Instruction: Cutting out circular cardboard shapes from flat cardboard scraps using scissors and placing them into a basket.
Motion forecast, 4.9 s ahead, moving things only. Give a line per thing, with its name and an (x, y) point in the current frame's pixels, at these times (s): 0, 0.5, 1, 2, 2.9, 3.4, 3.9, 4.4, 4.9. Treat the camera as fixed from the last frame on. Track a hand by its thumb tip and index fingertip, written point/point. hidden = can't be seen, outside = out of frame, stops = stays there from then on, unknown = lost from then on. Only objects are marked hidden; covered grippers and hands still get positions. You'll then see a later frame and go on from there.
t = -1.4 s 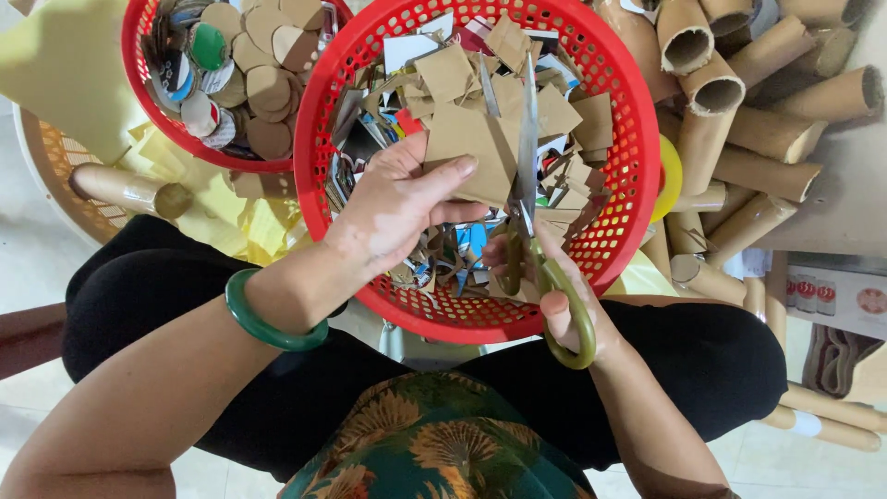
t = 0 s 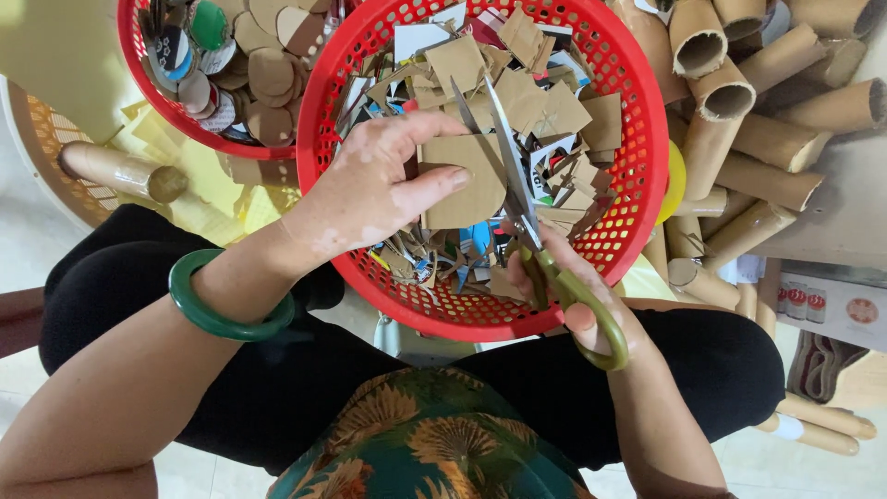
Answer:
brown cardboard piece: (463, 180) (462, 184) (461, 189) (458, 171) (459, 169) (450, 158) (463, 178) (456, 193) (453, 200)
left hand: (460, 175)/(460, 134) (461, 167)/(464, 137) (466, 167)/(446, 137) (475, 183)/(477, 146) (464, 170)/(464, 167) (458, 156)/(461, 142) (471, 182)/(483, 172) (466, 196)/(474, 185) (458, 204)/(466, 189)
right hand: (587, 319)/(508, 224) (580, 304)/(508, 224) (604, 320)/(496, 228) (597, 314)/(498, 235) (603, 316)/(496, 237) (596, 308)/(499, 243) (593, 312)/(499, 237) (591, 310)/(506, 238) (590, 327)/(497, 241)

